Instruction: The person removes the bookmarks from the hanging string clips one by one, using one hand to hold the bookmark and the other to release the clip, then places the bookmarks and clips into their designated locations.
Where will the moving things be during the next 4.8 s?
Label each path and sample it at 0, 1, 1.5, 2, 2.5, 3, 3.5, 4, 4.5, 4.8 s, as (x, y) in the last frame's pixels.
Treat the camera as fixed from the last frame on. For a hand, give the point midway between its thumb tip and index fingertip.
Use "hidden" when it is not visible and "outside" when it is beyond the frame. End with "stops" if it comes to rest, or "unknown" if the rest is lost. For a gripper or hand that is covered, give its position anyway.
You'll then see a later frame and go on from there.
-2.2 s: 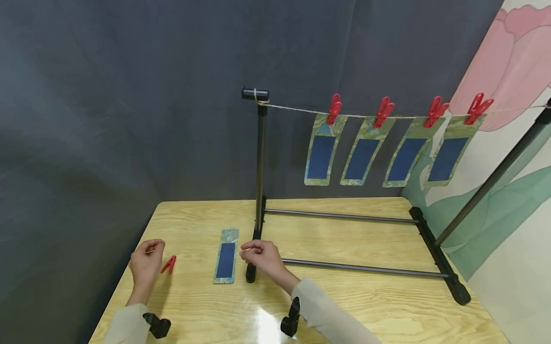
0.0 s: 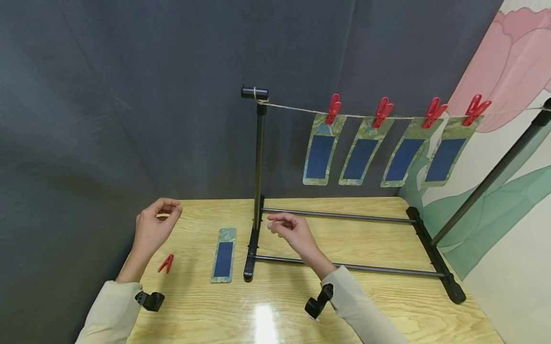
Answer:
left hand: (186, 206) (192, 195) (197, 186) (201, 180) (204, 176) (208, 171) (216, 161) (227, 153) (236, 143) (242, 135)
right hand: (276, 222) (294, 207) (304, 201) (312, 195) (318, 192) (323, 190) (327, 189) (330, 187) (332, 184) (332, 182)

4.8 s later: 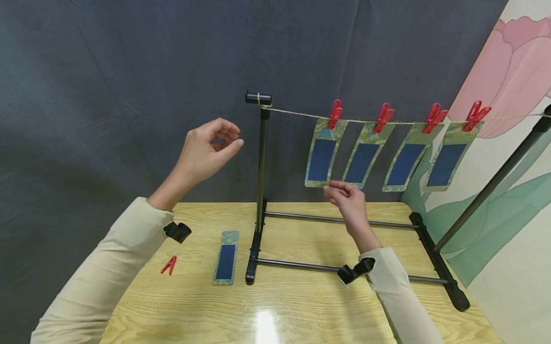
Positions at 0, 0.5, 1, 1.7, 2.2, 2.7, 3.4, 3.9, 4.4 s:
left hand: (246, 138) (259, 127) (273, 117) (292, 107) (302, 107) (312, 105) (330, 105) (339, 103) (346, 106)
right hand: (333, 185) (334, 183) (334, 182) (333, 183) (338, 182) (340, 183) stops

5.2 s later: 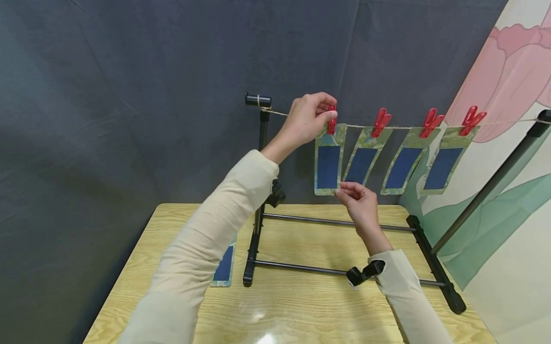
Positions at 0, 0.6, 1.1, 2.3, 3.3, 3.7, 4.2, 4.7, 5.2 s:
red plastic clothespin: (332, 119) (331, 118) (331, 118) (333, 114) (322, 117) (317, 116) (313, 114) (300, 113) (290, 117)
left hand: (343, 109) (339, 108) (338, 109) (337, 107) (325, 107) (319, 107) (311, 109) (300, 110) (290, 116)
right hand: (343, 187) (343, 187) (343, 188) (344, 189) (340, 191) (340, 193) (338, 193) (336, 194) (333, 196)

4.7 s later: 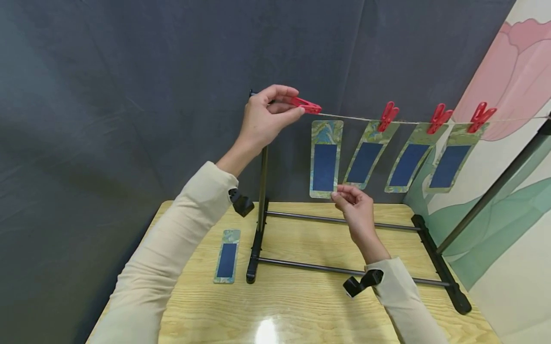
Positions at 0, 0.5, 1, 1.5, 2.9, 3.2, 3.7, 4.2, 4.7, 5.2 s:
blue bookmark with green patterned border: (325, 160) (323, 161) (320, 163) (314, 167) (301, 176) (298, 179) (292, 182) (289, 185) (286, 187) (282, 193)
red plastic clothespin: (307, 106) (296, 109) (286, 113) (276, 121) (244, 138) (234, 144) (223, 153) (216, 157) (211, 165) (202, 172)
left hand: (307, 102) (296, 108) (284, 115) (275, 122) (242, 142) (234, 146) (222, 155) (216, 161) (211, 169) (202, 178)
right hand: (340, 190) (337, 192) (335, 195) (329, 199) (319, 209) (316, 211) (312, 214) (310, 216) (308, 218) (304, 223)

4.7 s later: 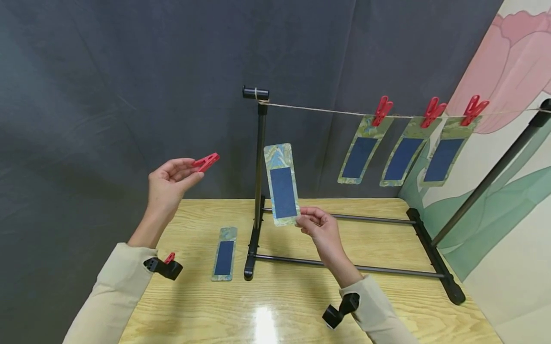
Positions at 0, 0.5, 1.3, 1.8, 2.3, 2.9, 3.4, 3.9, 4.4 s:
blue bookmark with green patterned border: (282, 184) (277, 190) (271, 198) (268, 202) (265, 204) (258, 209) (255, 213) (253, 216) (248, 221)
red plastic clothespin: (205, 163) (196, 170) (190, 181) (187, 186) (183, 191) (177, 199) (176, 203) (173, 208) (170, 214)
left hand: (205, 168) (196, 176) (191, 186) (189, 192) (184, 197) (180, 205) (178, 208) (176, 214) (173, 219)
right hand: (304, 215) (300, 220) (294, 225) (291, 228) (287, 231) (281, 236) (277, 239) (274, 242) (270, 246)

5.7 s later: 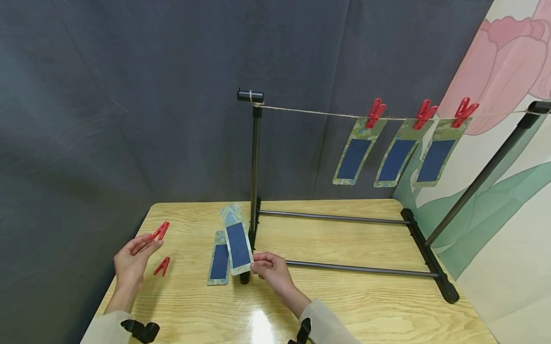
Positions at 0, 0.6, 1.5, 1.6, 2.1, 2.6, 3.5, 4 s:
blue bookmark with green patterned border: (237, 240) (232, 245) (227, 248) (227, 249) (226, 247) (224, 245) (221, 247) (221, 249)
red plastic clothespin: (160, 232) (160, 239) (160, 246) (160, 247) (160, 252) (161, 255) (163, 258) (166, 258)
left hand: (163, 237) (162, 245) (162, 252) (162, 252) (164, 256) (165, 262) stops
right hand: (258, 262) (253, 267) (246, 271) (246, 271) (244, 270) (239, 266) (233, 267) (231, 268)

